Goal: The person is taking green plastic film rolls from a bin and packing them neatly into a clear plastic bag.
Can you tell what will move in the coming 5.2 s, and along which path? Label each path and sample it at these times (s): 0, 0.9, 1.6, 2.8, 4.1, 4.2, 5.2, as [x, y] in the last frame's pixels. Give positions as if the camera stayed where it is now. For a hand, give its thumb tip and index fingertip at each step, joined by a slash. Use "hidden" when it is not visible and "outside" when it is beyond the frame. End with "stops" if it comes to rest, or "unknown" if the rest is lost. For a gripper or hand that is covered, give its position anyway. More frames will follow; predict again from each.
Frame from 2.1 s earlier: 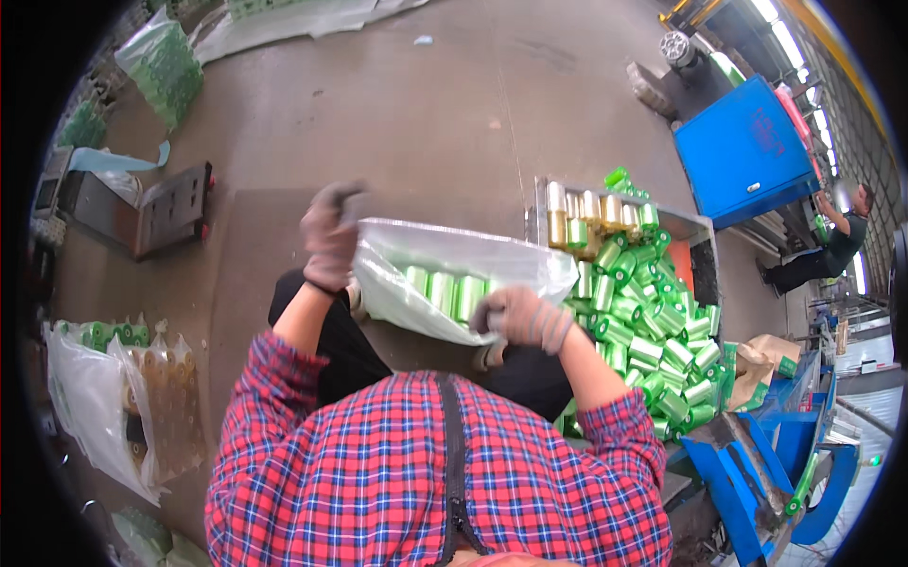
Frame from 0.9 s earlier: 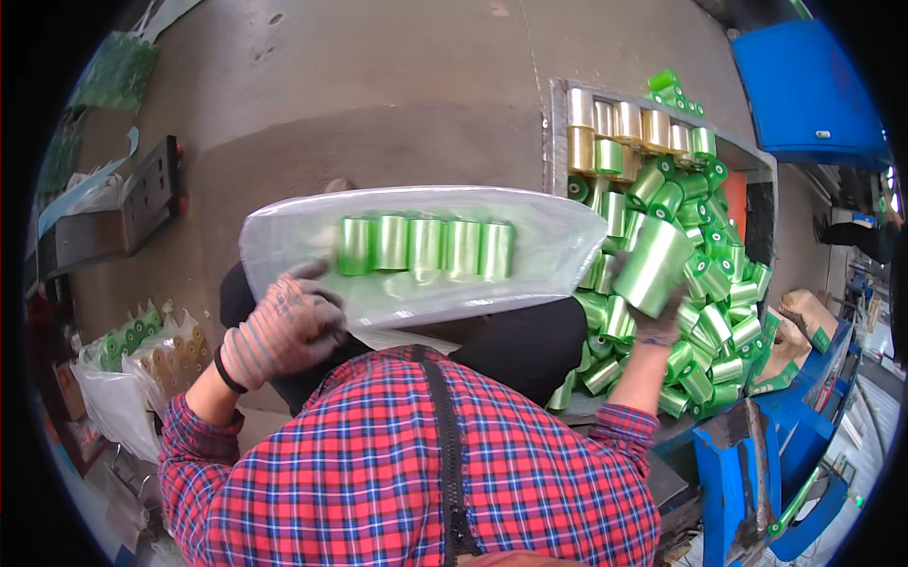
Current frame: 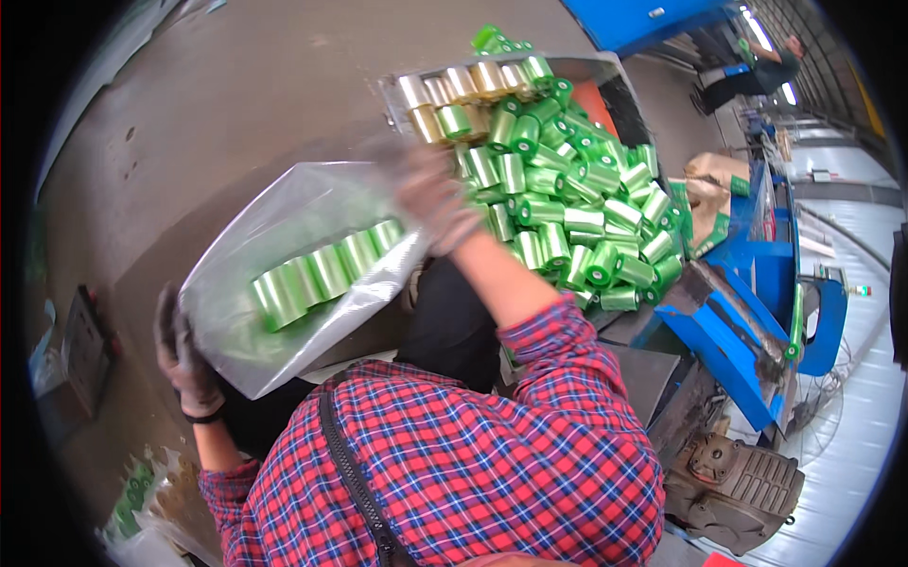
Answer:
clear plastic bag: [301, 269] [326, 279] [316, 275] [335, 262] [336, 270] [338, 264] [333, 244]
green film roll: hidden [430, 243] [318, 270] hidden hidden hidden hidden
green film roll: hidden hidden [499, 123] [359, 249] hidden hidden hidden
green film roll: hidden hidden hidden hidden [487, 226] [463, 237] [273, 272]
left hand: [178, 322]/[162, 291] [394, 382]/[397, 351] [339, 383]/[336, 364] [385, 247]/[363, 246] [267, 333]/[266, 312] [285, 328]/[281, 308] [233, 296]/[216, 255]
right hand: [402, 177]/[403, 166] [451, 242]/[413, 230] [451, 124]/[464, 128] [609, 242]/[568, 216] [484, 214]/[497, 221] [456, 237]/[474, 241] [260, 289]/[280, 251]

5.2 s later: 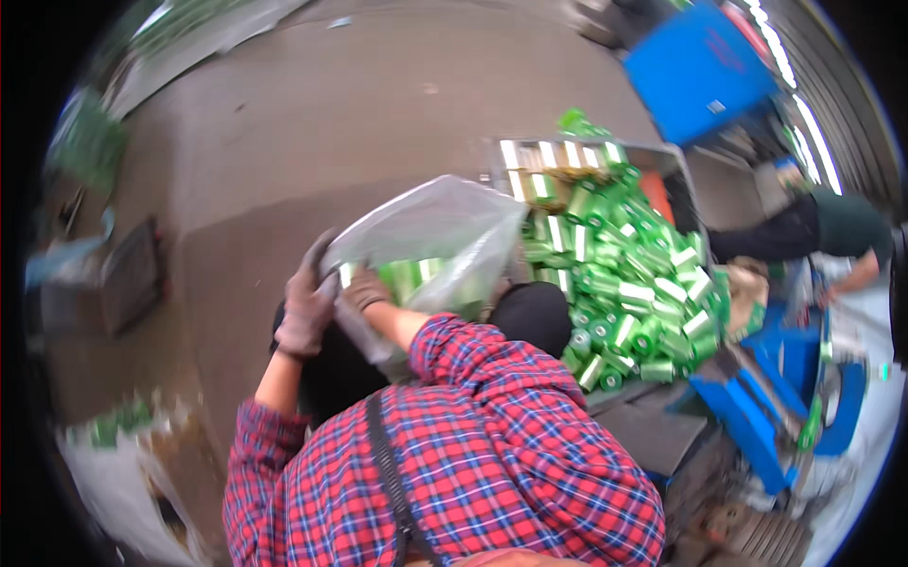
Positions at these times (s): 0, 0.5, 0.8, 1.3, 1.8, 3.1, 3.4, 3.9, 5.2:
clear plastic bag: [423, 262] [425, 268] [417, 267] [417, 267] [417, 267] [433, 295] [430, 283] [423, 275] [412, 278]
green film roll: hidden hidden hidden hidden [511, 257] [489, 263] [485, 269] [467, 257] hidden
green film roll: hidden hidden hidden hidden hidden hidden hidden [586, 339] [413, 289]
left hand: [332, 274]/[328, 235] [323, 275]/[311, 236] [314, 273]/[303, 235] [296, 265]/[280, 231] [270, 289]/[257, 263] [466, 376]/[450, 370] [345, 323]/[330, 295] [266, 298]/[270, 266] [398, 360]/[396, 341]
right hand: [337, 290]/[363, 264] [524, 238]/[529, 252] [509, 247]/[508, 266] [544, 269]/[547, 264] [513, 255]/[512, 244] [459, 266]/[501, 245] [480, 261]/[508, 241] [574, 332]/[586, 336] [512, 275]/[525, 256]

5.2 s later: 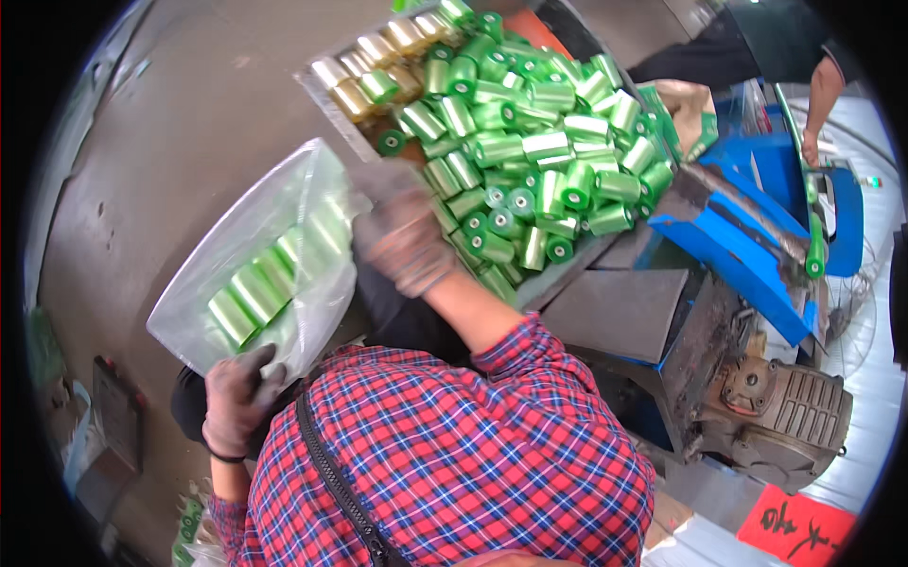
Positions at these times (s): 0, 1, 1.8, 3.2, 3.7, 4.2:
clear plastic bag: [267, 269] [277, 269] [277, 269] [277, 269] [277, 269] [263, 310]
green film roll: hidden [488, 286] [286, 292] [277, 255] [319, 239] hidden
green film roll: hidden hidden hidden [532, 242] [588, 205] [299, 263]
left hand: [279, 372]/[270, 353] [472, 303]/[496, 231] [288, 361]/[219, 321] [289, 265]/[264, 264] [320, 224]/[287, 240] [361, 361]/[361, 354]
right hand: [352, 213]/[356, 182] [536, 199]/[518, 191] [276, 263]/[278, 246] [534, 211]/[548, 210] [605, 206]/[579, 193] [292, 267]/[281, 252]

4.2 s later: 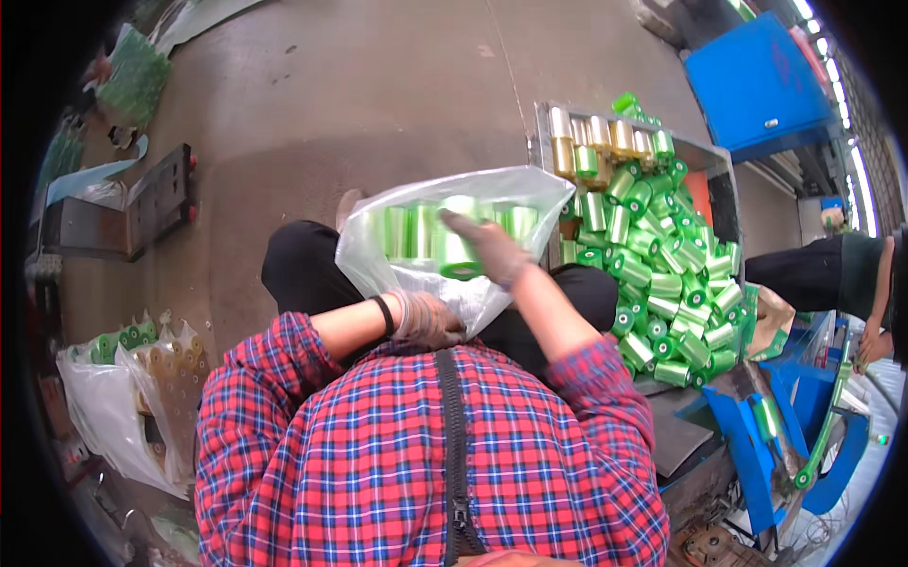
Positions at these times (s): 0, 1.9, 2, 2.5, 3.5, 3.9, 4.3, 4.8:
clear plastic bag: [447, 244] [449, 232] [450, 234] [454, 222] [450, 239] [444, 217] [467, 219] [417, 247]
green film roll: hidden [527, 238] [439, 227] [439, 227] [439, 227] [439, 227] hidden hidden
green film roll: hidden hidden hidden hidden [639, 249] [526, 213] [409, 214] [412, 227]
left hand: [455, 342]/[451, 339] [486, 336]/[525, 314] [473, 338]/[501, 318] [370, 272]/[386, 205] [450, 289]/[473, 246] [353, 230]/[373, 195] [345, 207]/[349, 179] [267, 154]/[265, 132]
right hand: [456, 235]/[447, 218] [535, 230]/[528, 201] [421, 211]/[449, 206] [556, 177]/[567, 181] [666, 248]/[640, 222] [502, 231]/[542, 191] [381, 215]/[428, 199] [583, 212]/[587, 201]

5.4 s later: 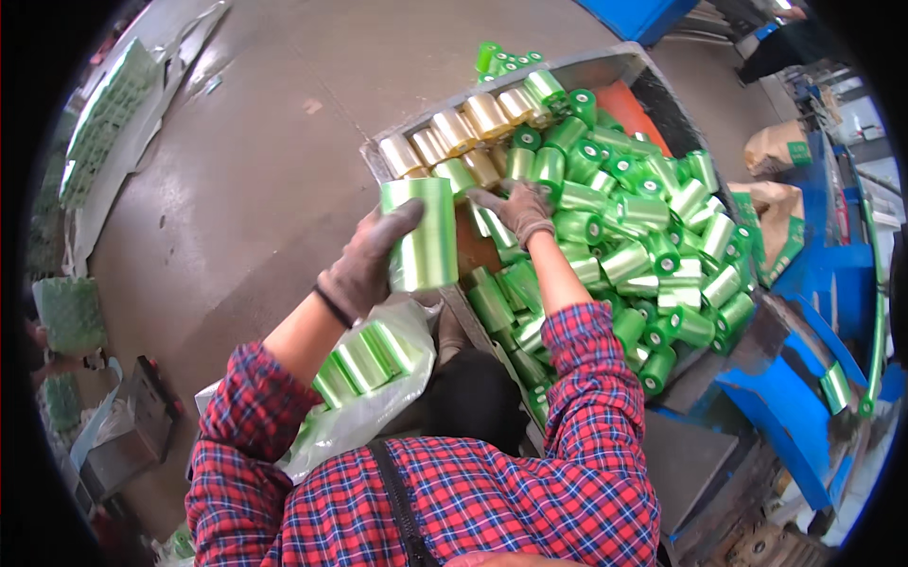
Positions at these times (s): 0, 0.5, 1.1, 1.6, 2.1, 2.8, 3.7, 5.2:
clear plastic bag: [348, 380] [348, 380] [348, 360] [319, 378] [319, 378] [319, 378] [327, 354] [320, 395]
green film roll: [420, 234] [297, 384] hidden hidden hidden hidden hidden hidden
green film roll: [499, 220] [520, 235] [320, 387] [300, 390] [300, 390] [300, 390] hidden hidden
green film roll: hidden hidden hidden hidden [560, 165] [478, 392] [343, 356] hidden
left hand: [405, 210]/[431, 209] [317, 401]/[298, 359] [394, 450]/[384, 434] [206, 436]/[189, 422] [200, 414]/[184, 399] [320, 423]/[322, 402] [202, 441]/[182, 416] [210, 412]/[207, 417]
right hand: [482, 207]/[502, 187] [525, 240]/[537, 224] [304, 383]/[346, 330] [533, 172]/[560, 163] [538, 170]/[577, 165] [507, 362]/[447, 336] [416, 296]/[417, 254] [466, 258]/[482, 251]

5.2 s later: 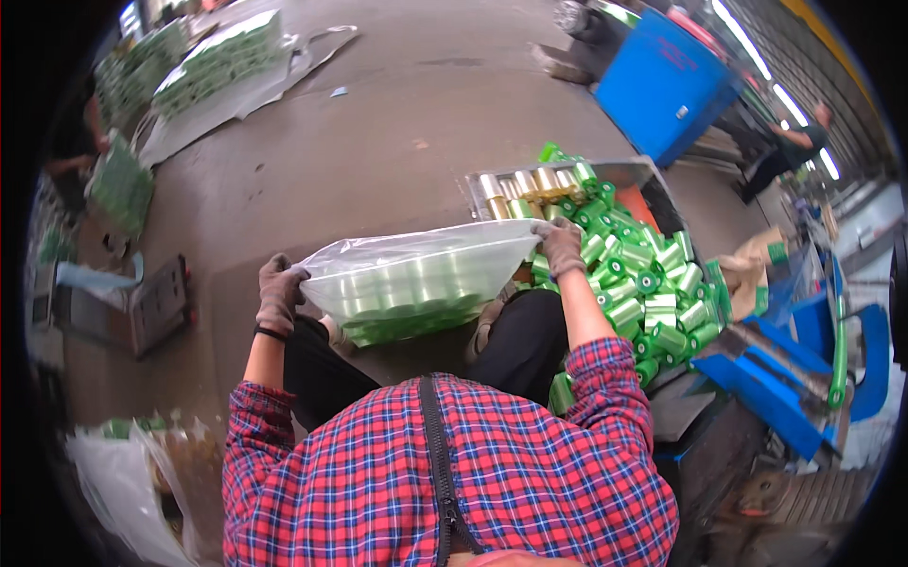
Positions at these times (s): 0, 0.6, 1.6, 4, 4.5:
clear plastic bag: [414, 283] [414, 272] [422, 263] [412, 271] [415, 271]
green film roll: hidden hidden [576, 331] [428, 280] [428, 280]
green film roll: hidden hidden hidden [559, 268] [481, 253]
left hand: [305, 265]/[298, 268] [336, 289]/[340, 253] [371, 291]/[372, 265] [408, 342]/[415, 317] [426, 329]/[420, 313]
right hand: [534, 230]/[542, 232] [500, 235]/[508, 220] [579, 336]/[575, 346] [574, 266]/[547, 256] [458, 260]/[496, 229]

